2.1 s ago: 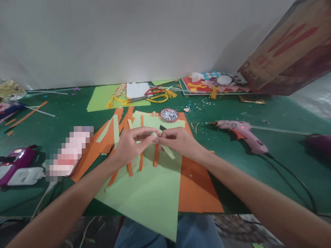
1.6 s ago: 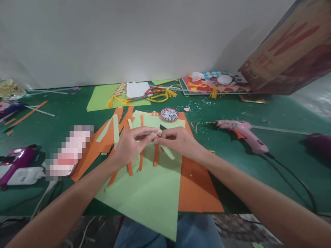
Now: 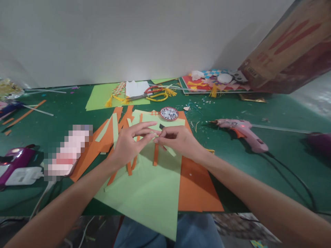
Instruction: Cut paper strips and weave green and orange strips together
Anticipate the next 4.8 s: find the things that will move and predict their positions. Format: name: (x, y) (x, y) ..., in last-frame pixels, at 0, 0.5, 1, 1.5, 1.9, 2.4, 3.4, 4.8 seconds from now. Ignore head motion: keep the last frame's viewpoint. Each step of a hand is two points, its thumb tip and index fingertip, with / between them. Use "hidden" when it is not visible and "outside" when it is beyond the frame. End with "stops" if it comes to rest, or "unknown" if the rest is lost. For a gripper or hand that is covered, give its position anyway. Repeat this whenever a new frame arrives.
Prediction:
left hand: (155, 134)/(158, 124) (155, 134)/(159, 124) (156, 133)/(158, 124) (156, 133)/(156, 128) (157, 133)/(157, 128) (156, 134)/(157, 128) (156, 134)/(157, 128) (157, 134)/(158, 131)

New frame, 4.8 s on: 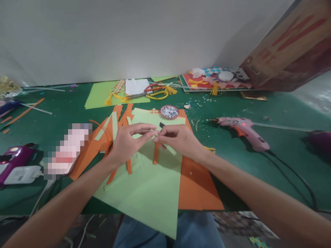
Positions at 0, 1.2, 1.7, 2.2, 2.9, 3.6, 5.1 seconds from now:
short light green paper strip: (167, 146) (170, 145) (170, 145) (170, 146) (161, 135) (170, 140) (163, 143)
small green and orange woven paper piece: hidden (141, 121) (139, 119) (137, 117) (136, 115) (133, 113) hidden
left hand: (157, 132)/(158, 129) (142, 117)/(141, 115) (139, 115)/(138, 113) (137, 114)/(135, 112) (136, 113)/(135, 111) (133, 110)/(130, 109) (154, 129)/(155, 121)
right hand: (151, 140)/(161, 145) (151, 140)/(161, 145) (152, 140)/(161, 145) (153, 138)/(167, 145) (152, 133)/(170, 142) (159, 128)/(163, 137) (156, 141)/(161, 148)

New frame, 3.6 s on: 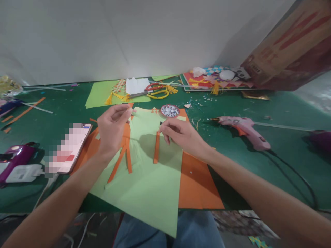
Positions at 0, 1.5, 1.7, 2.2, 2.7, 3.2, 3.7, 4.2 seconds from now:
short light green paper strip: (171, 138) (164, 142) (163, 140) (164, 144) (164, 145) (162, 143) stops
left hand: (133, 109)/(131, 108) (154, 127)/(156, 120) (157, 130)/(158, 128) (154, 131)/(155, 135) (154, 130)/(156, 135) (156, 133)/(158, 136) (156, 133)/(158, 137) (154, 131)/(150, 137)
right hand: (159, 127)/(164, 136) (156, 140)/(161, 147) (154, 137)/(161, 146) (153, 137)/(161, 147) (151, 139)/(159, 145) (155, 136)/(159, 147) stops

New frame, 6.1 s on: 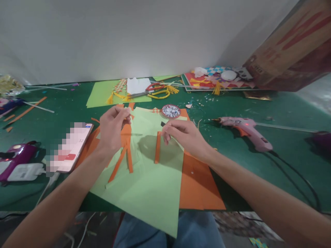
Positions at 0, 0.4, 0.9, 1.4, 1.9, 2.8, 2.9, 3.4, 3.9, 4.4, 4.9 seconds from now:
short light green paper strip: (175, 141) (169, 133) (171, 136) (174, 139) (174, 139) (153, 142) (153, 142) (153, 142) (153, 142) (153, 142) hidden
long light green paper strip: hidden hidden hidden hidden hidden (133, 141) (133, 141) (133, 141) (132, 141) (144, 134) (152, 142)
left hand: (129, 108)/(126, 119) (134, 111)/(131, 119) (132, 111)/(129, 120) (131, 110)/(128, 119) (132, 109)/(129, 119) (108, 100)/(113, 109) (117, 104)/(122, 110) (131, 125)/(132, 113) (130, 124)/(137, 114) (143, 120)/(138, 103) (141, 119)/(138, 108)
right hand: (164, 127)/(166, 139) (157, 130)/(159, 132) (158, 130)/(161, 139) (161, 127)/(167, 134) (161, 127)/(167, 133) (163, 134)/(172, 142) (162, 131)/(171, 139) (165, 127)/(168, 133) (164, 128)/(168, 134) (159, 126)/(162, 135) (150, 141)/(150, 148)

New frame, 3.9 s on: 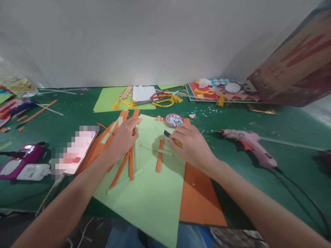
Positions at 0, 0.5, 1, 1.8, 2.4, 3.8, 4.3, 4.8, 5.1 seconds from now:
long light green paper strip: (137, 148) (150, 142) (156, 151) (160, 144) (156, 157) (158, 154) (157, 154) (155, 153) (154, 154)
small green and orange woven paper piece: hidden (138, 124) (142, 124) (150, 129) (156, 133) (163, 138) stops
left hand: (135, 131)/(142, 121) (149, 129)/(145, 112) (147, 127)/(144, 117) (160, 158)/(164, 138) (156, 135)/(154, 138) (165, 141)/(159, 142) (165, 142)/(160, 150) (165, 142)/(165, 148) (166, 143)/(164, 150)
right hand: (169, 137)/(172, 143) (164, 136)/(166, 145) (154, 149)/(154, 157) (178, 126)/(167, 131) (161, 144)/(163, 143) (161, 142)/(161, 142) (163, 137)/(160, 139) (161, 143)/(159, 141) (162, 144)/(156, 142)

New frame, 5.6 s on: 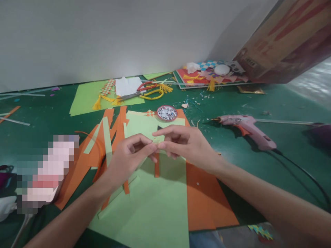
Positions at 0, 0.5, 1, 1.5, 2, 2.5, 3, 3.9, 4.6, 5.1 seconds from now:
left hand: (161, 145)/(156, 154) (158, 141)/(165, 155) (158, 141)/(161, 154) (158, 138)/(159, 151) (159, 140)/(161, 150) (158, 141)/(160, 149) (158, 140)/(160, 147) (156, 138)/(158, 147) (157, 142)/(161, 152) (159, 144)/(164, 152)
right hand: (156, 145)/(151, 138) (157, 144)/(158, 150) (160, 141)/(152, 141) (160, 142)/(147, 136) (161, 143)/(147, 139) (162, 143)/(148, 136) (160, 142)/(148, 136) (157, 149)/(145, 129) (161, 144)/(152, 142) (161, 142)/(157, 147)

